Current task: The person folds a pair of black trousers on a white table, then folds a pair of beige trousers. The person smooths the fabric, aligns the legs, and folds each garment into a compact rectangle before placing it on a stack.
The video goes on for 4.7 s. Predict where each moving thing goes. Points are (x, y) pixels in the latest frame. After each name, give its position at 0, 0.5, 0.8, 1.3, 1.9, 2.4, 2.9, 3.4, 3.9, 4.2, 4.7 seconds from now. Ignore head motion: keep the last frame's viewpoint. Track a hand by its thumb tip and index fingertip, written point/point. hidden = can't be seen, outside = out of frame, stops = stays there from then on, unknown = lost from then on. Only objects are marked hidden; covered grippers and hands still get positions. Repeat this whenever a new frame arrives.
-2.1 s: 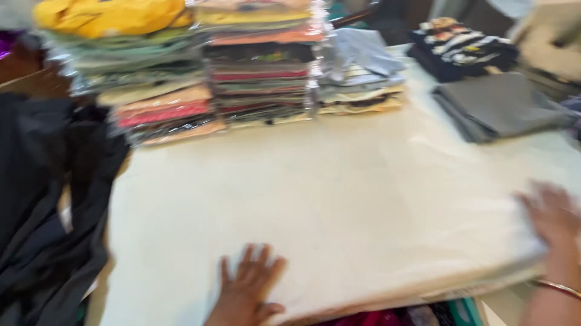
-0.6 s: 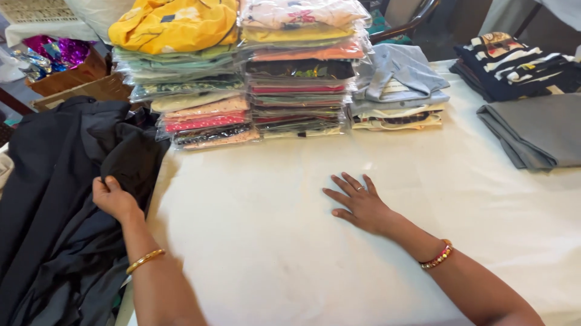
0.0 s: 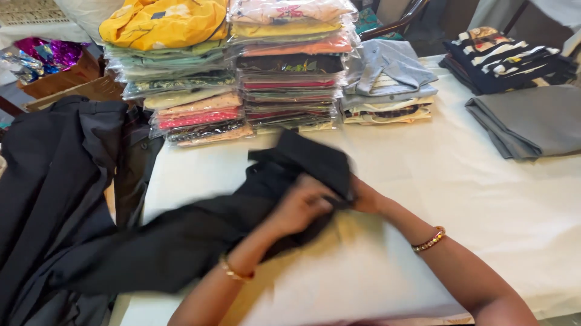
black trousers: (231, 222) (273, 213) (277, 213) (327, 194) (342, 197) (340, 146) (318, 192) (310, 201) (304, 204) (296, 200) (300, 206)
left hand: (315, 204)/(320, 199) (260, 188)/(263, 162) (223, 187)/(223, 163) (257, 231)/(265, 176) (279, 223)/(278, 206) (198, 126)/(199, 113) (175, 189)/(164, 193) (159, 215)/(156, 204) (338, 205)/(339, 170) (381, 256)/(393, 211) (355, 165)/(354, 152)
right hand: (334, 204)/(326, 173) (366, 169)/(348, 151) (411, 132)/(411, 125) (477, 128)/(479, 125) (499, 140)/(513, 125) (497, 139)/(519, 118) (428, 175)/(425, 173) (399, 185)/(389, 177) (405, 174)/(393, 157) (405, 191)/(391, 176) (407, 204)/(395, 185)

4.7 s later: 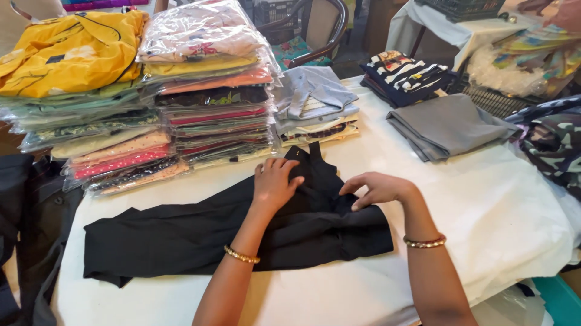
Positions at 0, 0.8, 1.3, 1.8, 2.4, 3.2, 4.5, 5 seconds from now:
black trousers: (254, 228) (245, 229) (252, 231) (253, 230) (246, 230) (247, 232) (254, 135) (256, 185)
left hand: (302, 179)/(299, 167) (319, 189)/(313, 173) (301, 167)/(300, 162) (301, 164)/(298, 156) (316, 176)/(307, 155) (324, 160)/(316, 149) (63, 184)/(71, 184) (127, 220)/(129, 215)
right hand: (354, 209)/(341, 193) (335, 179)/(331, 170) (348, 203)/(323, 178) (340, 185)/(329, 171) (330, 187)/(326, 176) (325, 177)/(331, 168) (444, 107)/(458, 104) (424, 188)/(418, 176)

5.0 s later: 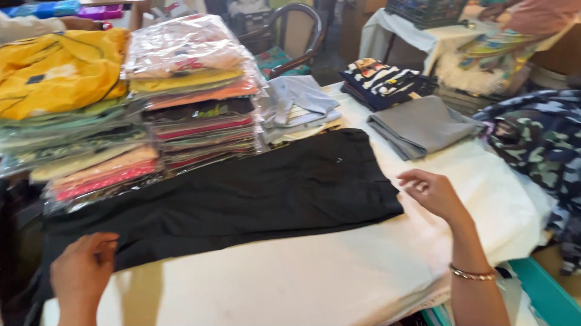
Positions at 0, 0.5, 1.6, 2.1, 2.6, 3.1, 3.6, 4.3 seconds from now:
black trousers: (245, 199) (242, 198) (252, 201) (288, 194) (284, 198) (288, 198) (281, 198) (277, 200)
left hand: (113, 246)/(115, 240) (237, 230)/(238, 225) (108, 264)/(100, 258) (102, 262)/(90, 261) (95, 260)/(82, 265) (98, 259)/(72, 258) (72, 266)/(59, 273) (79, 265)/(58, 266)
right hand: (407, 189)/(401, 178) (397, 211)/(374, 188) (396, 214)/(372, 194) (427, 188)/(411, 178) (419, 205)/(403, 190) (419, 204)/(404, 189) (422, 203)/(405, 191) (416, 201)/(404, 187)

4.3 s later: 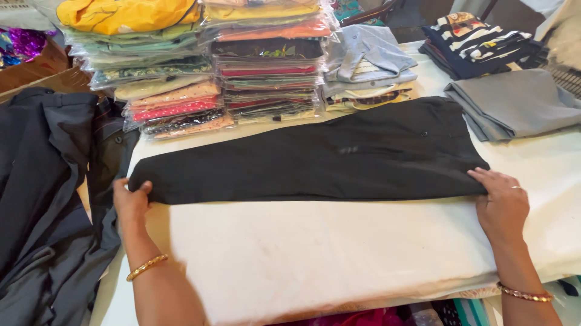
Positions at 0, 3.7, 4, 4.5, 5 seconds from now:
black trousers: (327, 158) (314, 180) (296, 181) stops
left hand: (141, 179)/(125, 176) (202, 164)/(194, 157) (282, 196)/(278, 168) (256, 188)/(246, 162) (171, 188)/(158, 171)
right hand: (484, 192)/(474, 173) (434, 186)/(433, 149) (403, 143)/(407, 118) (413, 141)/(419, 120) (416, 135)/(424, 121)

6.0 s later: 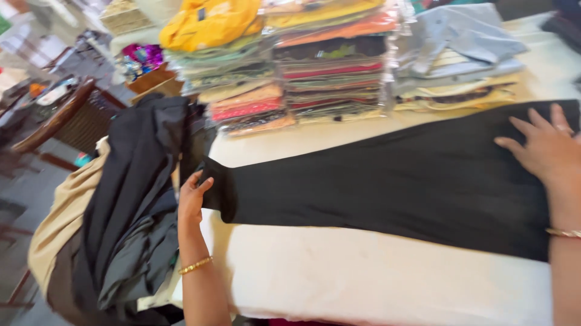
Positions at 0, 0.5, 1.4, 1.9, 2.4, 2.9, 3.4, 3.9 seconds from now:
black trousers: (399, 181) (476, 187) (438, 176) (444, 180) (367, 172) stops
left hand: (213, 179)/(212, 171) (432, 159)/(430, 124) (347, 172)/(338, 143) (350, 177)/(339, 156) (289, 161)/(285, 146) (286, 157)/(280, 147) (293, 161)/(282, 148) (287, 155)/(282, 146)
right hand: (499, 141)/(515, 118) (463, 133)/(456, 129) (507, 170)/(494, 143) (504, 153)/(505, 126) (460, 156)/(457, 133) (419, 169)/(432, 131) (425, 171)/(433, 135) (423, 171)/(439, 125)

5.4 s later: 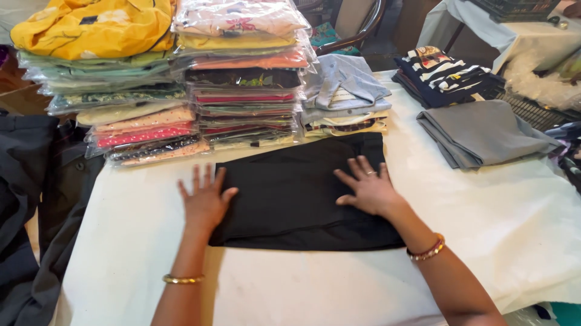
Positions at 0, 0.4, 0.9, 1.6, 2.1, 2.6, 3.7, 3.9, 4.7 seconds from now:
black trousers: (304, 195) (301, 195) (305, 194) (352, 193) (354, 191) (351, 187) (342, 194) (345, 193) (447, 147)
left hand: (239, 189)/(226, 167) (243, 194)/(230, 171) (224, 205)/(203, 213) (332, 166)/(332, 155) (372, 197)/(371, 184) (387, 260)/(389, 213) (291, 185)/(292, 175) (290, 185)/(291, 174) (282, 188)/(284, 178)
right hand: (336, 203)/(333, 172) (327, 216)/(316, 183) (326, 224)/(310, 190) (362, 165)/(351, 154) (370, 165)/(374, 143) (371, 175)/(385, 139) (372, 185)/(360, 171) (374, 181)/(360, 165) (483, 131)/(481, 119)

